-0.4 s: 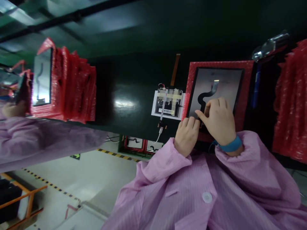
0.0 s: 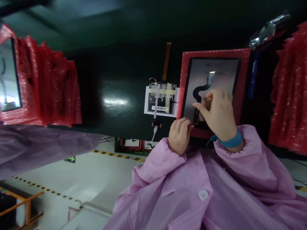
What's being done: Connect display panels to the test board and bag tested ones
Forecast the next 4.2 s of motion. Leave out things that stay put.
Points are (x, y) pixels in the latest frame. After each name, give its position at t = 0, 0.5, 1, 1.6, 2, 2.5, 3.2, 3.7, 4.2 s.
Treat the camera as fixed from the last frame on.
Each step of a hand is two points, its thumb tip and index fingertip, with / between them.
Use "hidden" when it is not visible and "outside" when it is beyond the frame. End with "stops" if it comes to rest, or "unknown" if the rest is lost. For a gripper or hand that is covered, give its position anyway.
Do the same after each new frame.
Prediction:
black curved flex cable: (198, 89) (199, 89) (220, 80) (232, 83) (216, 72) (207, 82) (205, 88) (205, 90) (204, 93)
left hand: (192, 125)/(192, 123) (194, 127)/(195, 122) (196, 130)/(197, 122) (197, 133)/(198, 124) (197, 133)/(200, 124) (197, 133)/(198, 124) stops
right hand: (193, 104)/(204, 95) (192, 104)/(217, 78) (213, 93)/(226, 83) (231, 101)/(234, 93) (200, 100)/(206, 97) (197, 110)/(203, 105) (197, 113)/(198, 107) stops

